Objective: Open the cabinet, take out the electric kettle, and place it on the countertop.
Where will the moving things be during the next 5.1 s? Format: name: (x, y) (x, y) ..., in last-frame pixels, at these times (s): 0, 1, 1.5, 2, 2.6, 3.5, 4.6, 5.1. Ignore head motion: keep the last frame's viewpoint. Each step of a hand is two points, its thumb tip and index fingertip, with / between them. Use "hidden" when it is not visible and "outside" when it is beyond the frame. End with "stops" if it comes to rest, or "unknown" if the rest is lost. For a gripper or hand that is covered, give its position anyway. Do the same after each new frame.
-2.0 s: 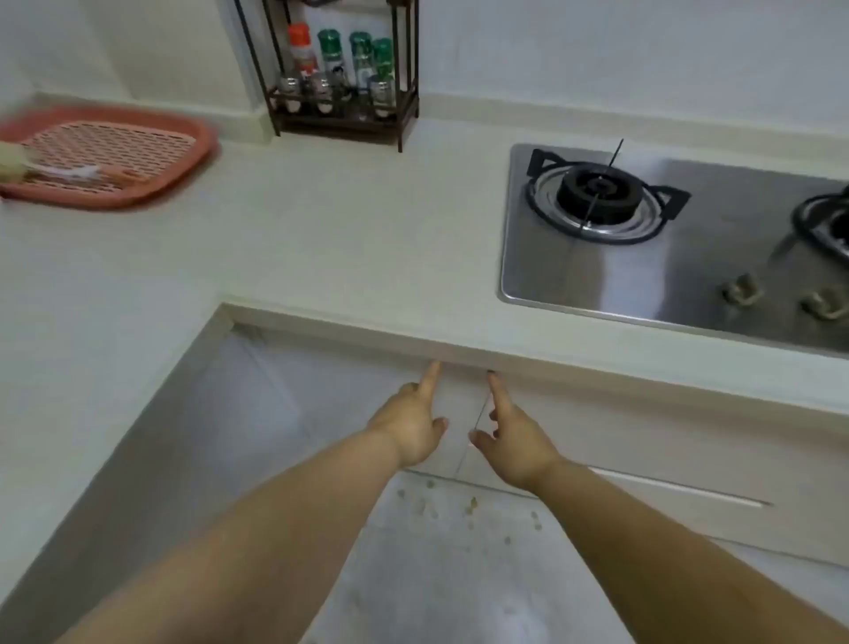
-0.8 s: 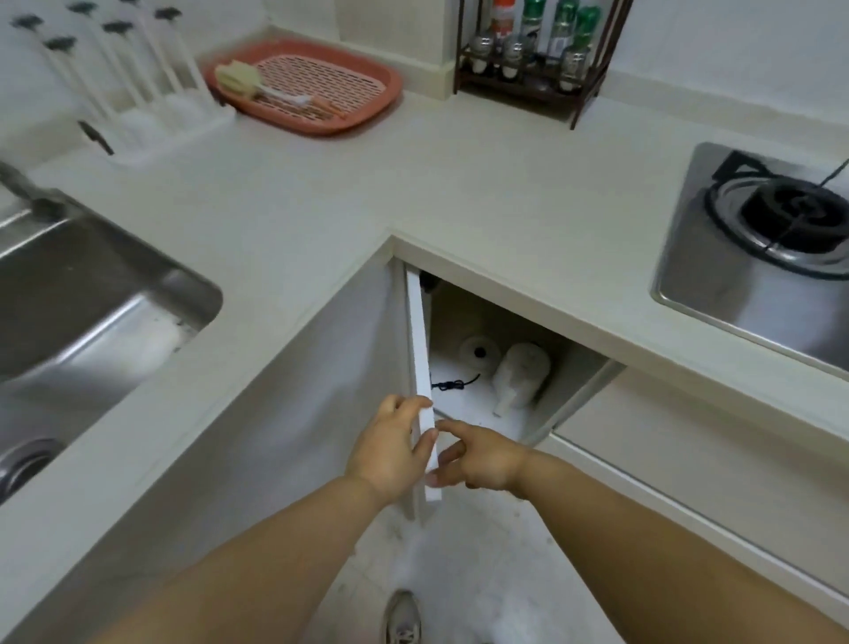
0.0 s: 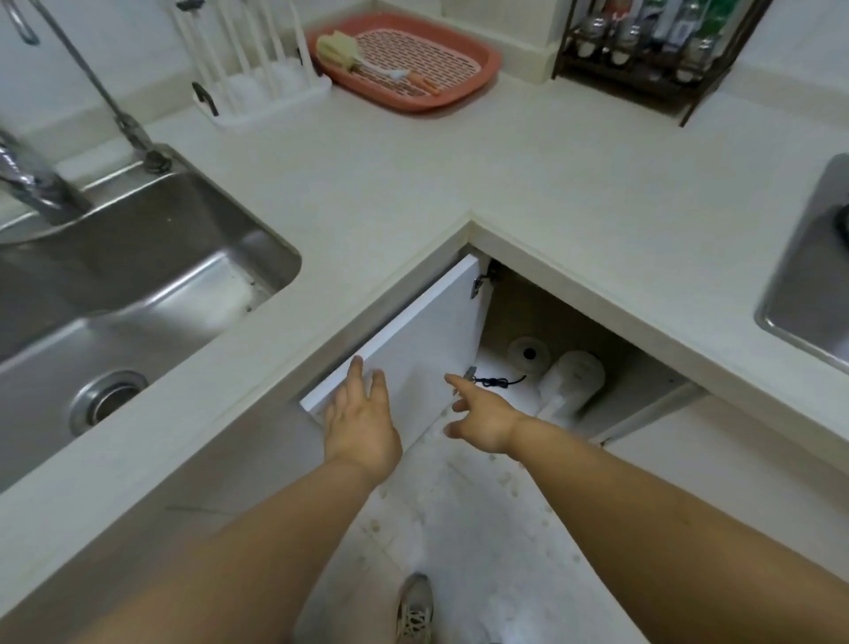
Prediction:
white cabinet door: (411, 356) (421, 311) stops
white electric kettle: (570, 385) (570, 385) (570, 385) (567, 388) (525, 389) (561, 340) (735, 52) (782, 65)
left hand: (382, 418)/(376, 362) (505, 406)/(504, 412) (525, 402)/(528, 398) (526, 400)/(528, 385) (515, 382)/(514, 352) (516, 338)/(515, 267) (706, 38)/outside (777, 52)/outside
right hand: (442, 424)/(444, 373) (553, 435)/(560, 432) (542, 410)/(559, 406) (546, 396)/(559, 400) (550, 419)/(551, 407) (660, 404)/(659, 389) (848, 55)/outside outside

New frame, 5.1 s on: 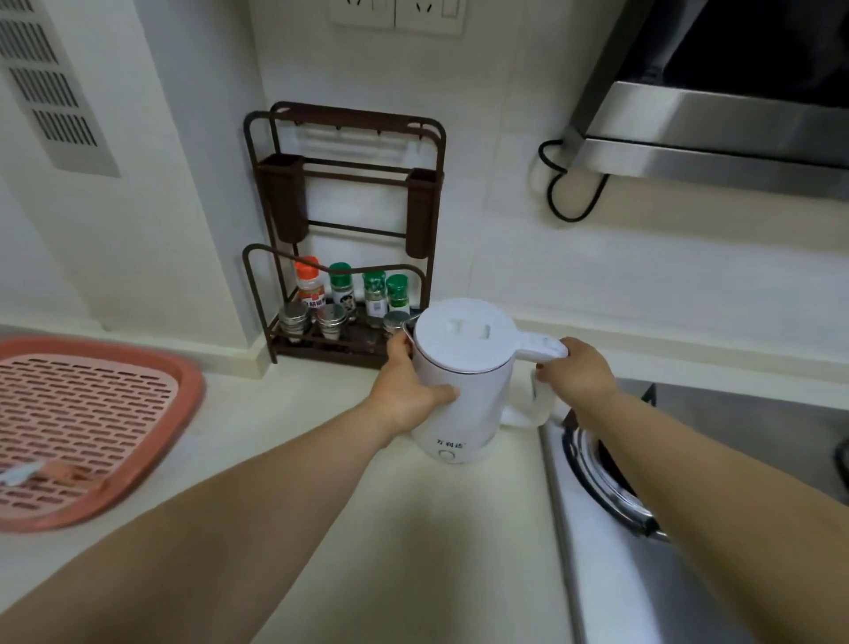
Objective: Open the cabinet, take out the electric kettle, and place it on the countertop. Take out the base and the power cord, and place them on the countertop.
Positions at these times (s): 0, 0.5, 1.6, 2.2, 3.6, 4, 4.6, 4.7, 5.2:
round white kettle base: (385, 588) (385, 588) (385, 588) (385, 588) outside outside outside outside outside
left hand: (456, 389)/(410, 329) (462, 410)/(420, 363) outside outside outside outside outside outside outside
right hand: (546, 373)/(546, 364) (541, 398)/(552, 389) outside outside outside outside outside outside outside

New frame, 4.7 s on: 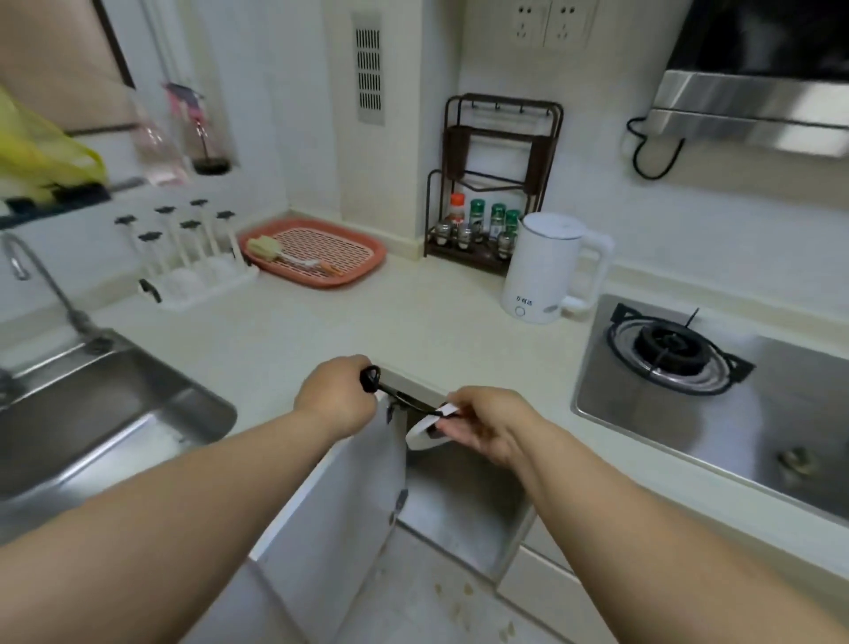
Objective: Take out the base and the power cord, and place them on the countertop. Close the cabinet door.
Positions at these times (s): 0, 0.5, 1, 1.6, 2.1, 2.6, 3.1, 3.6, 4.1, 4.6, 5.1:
white cabinet door: (338, 524) (338, 524) (338, 524) (338, 524) (338, 524) (350, 516) (364, 501) (411, 508) (443, 485) (450, 463) (472, 442)
round white kettle base: (431, 428) (490, 343) (464, 302) (471, 291) stops
black power cord with plug: (373, 380) (417, 345) (411, 294) (417, 301) (409, 298) stops
left hand: (362, 387)/(371, 386) (411, 347)/(408, 336) (400, 294)/(403, 289) (407, 301)/(412, 298) (416, 340)/(417, 327) (339, 447)/(342, 427) (304, 512)/(309, 463) (408, 534)/(420, 482) (452, 503)/(467, 459) (474, 487)/(483, 448) (477, 453)/(477, 442)
right hand: (448, 405)/(450, 409) (487, 363)/(488, 358) (458, 308)/(459, 303) (463, 308)/(464, 306) (477, 334)/(476, 333) (404, 447)/(400, 454) (356, 522)/(350, 518) (429, 551)/(429, 536) (511, 502)/(543, 514) (526, 493)/(536, 468) (521, 461)/(514, 454)

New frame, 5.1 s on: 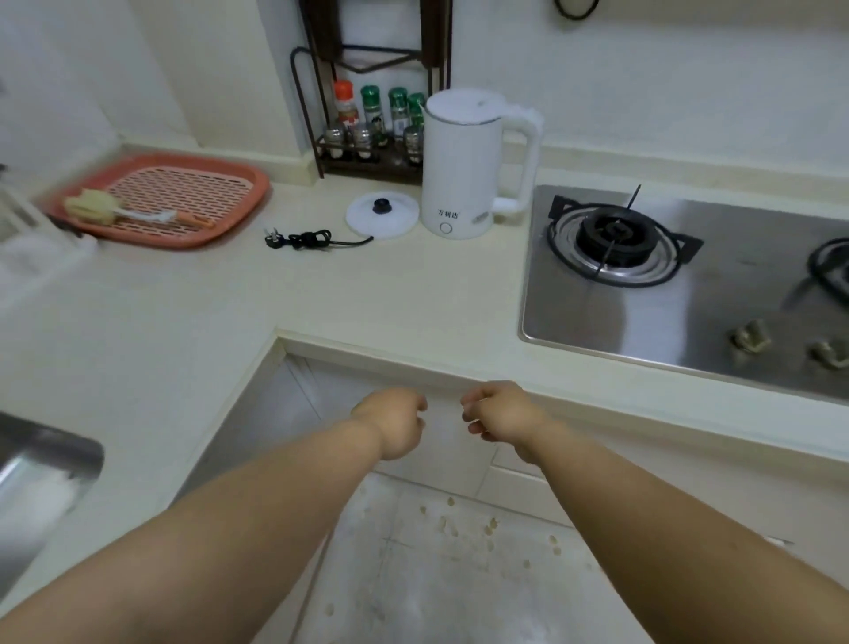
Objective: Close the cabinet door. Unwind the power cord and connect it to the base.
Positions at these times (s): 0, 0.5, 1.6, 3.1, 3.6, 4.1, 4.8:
black power cord with plug: (309, 240) (309, 240) (315, 215) (315, 178) (308, 169) (323, 174) (322, 186)
black cable tie strap: (308, 240) (308, 240) (311, 216) (316, 175) (311, 175) (312, 175) (291, 209)
left hand: (422, 415)/(421, 398) (369, 306)/(369, 298) (303, 207)/(312, 207) (319, 173)/(309, 165) (324, 170)/(307, 164) (305, 169)/(306, 161) (275, 199)/(272, 198)
right hand: (472, 414)/(463, 410) (451, 308)/(442, 313) (311, 212)/(307, 218) (320, 175)/(318, 167) (314, 164)/(309, 155) (308, 178)/(305, 181) (311, 180)/(308, 183)

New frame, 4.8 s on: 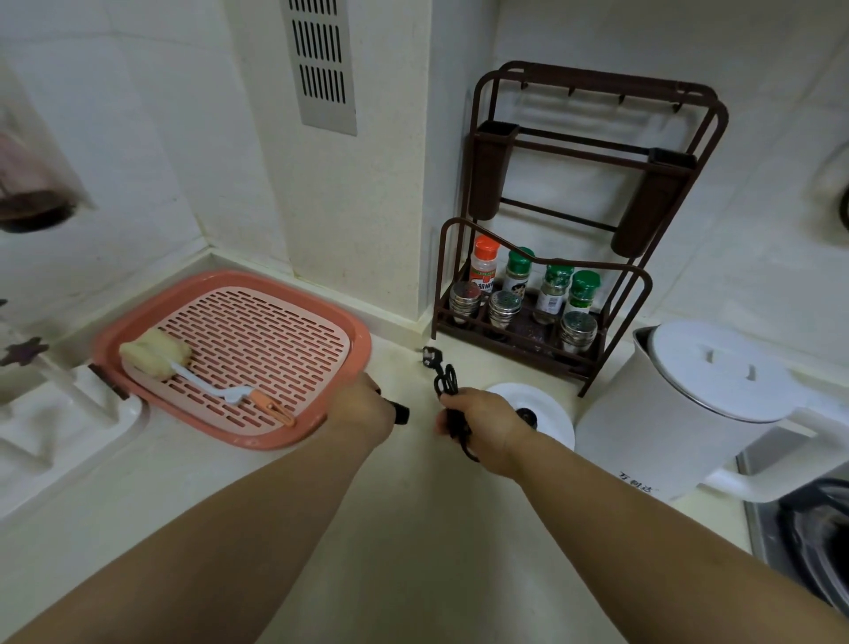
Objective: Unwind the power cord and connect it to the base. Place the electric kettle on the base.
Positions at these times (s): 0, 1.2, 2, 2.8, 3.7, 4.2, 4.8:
white electric kettle: (690, 412) (690, 412) (690, 412) (702, 421) (618, 514) (664, 489) (735, 383)
round white kettle base: (531, 418) (532, 480) (546, 531) (546, 531) (546, 531) (587, 550) (650, 455)
left hand: (384, 407)/(379, 401) (423, 397)/(418, 367) (604, 439)/(594, 379) (678, 432)/(655, 329) (600, 539)/(551, 413) (667, 521)/(608, 397) (744, 402)/(692, 318)
right hand: (441, 401)/(439, 407) (528, 468)/(529, 464) (767, 513)/(767, 527) (831, 426)/(820, 417) (745, 541)/(755, 554) (792, 514)/(796, 523) (840, 395)/(845, 403)

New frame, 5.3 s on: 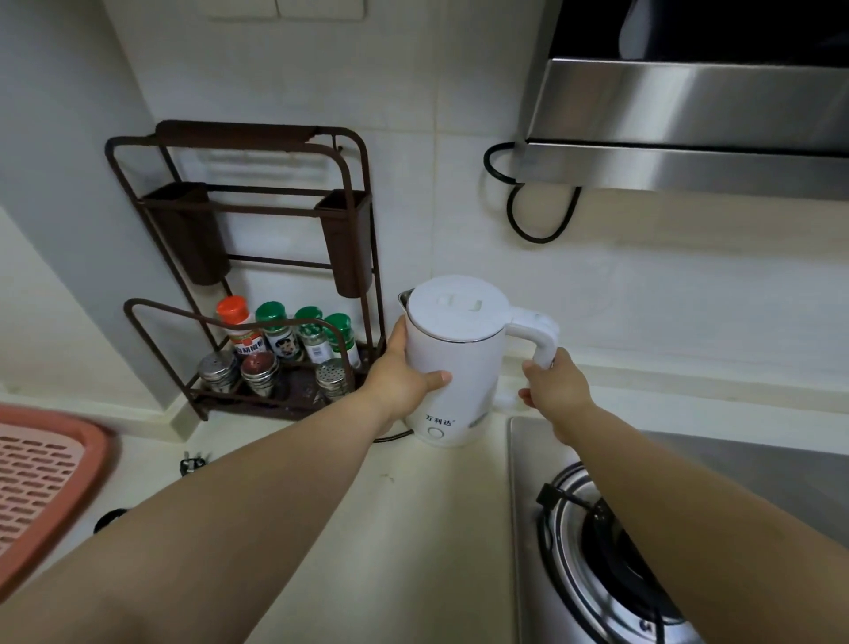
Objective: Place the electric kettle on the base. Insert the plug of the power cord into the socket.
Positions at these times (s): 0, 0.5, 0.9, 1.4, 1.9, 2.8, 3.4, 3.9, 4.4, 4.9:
white electric kettle: (455, 360) (464, 345) stops
black power cord with plug: (196, 465) (196, 465) (196, 465) (171, 500) (169, 458) (344, 233) (364, 146) (341, 142) (340, 142) (335, 136)
left hand: (448, 373)/(406, 310) (374, 426)/(379, 408) (135, 482)/(150, 460) (182, 475)/(184, 457) (217, 406)/(208, 385) (317, 167)/(297, 139) (347, 27)/(315, 5) outside outside outside
right hand: (528, 362)/(529, 361) (430, 441)/(431, 444) (261, 475)/(247, 471) (259, 502)/(251, 486) (281, 441)/(309, 456) (379, 211)/(387, 232) (357, 69)/(349, 81) (329, 10)/(311, 33) (303, 3)/(310, 25) outside/(312, 1)

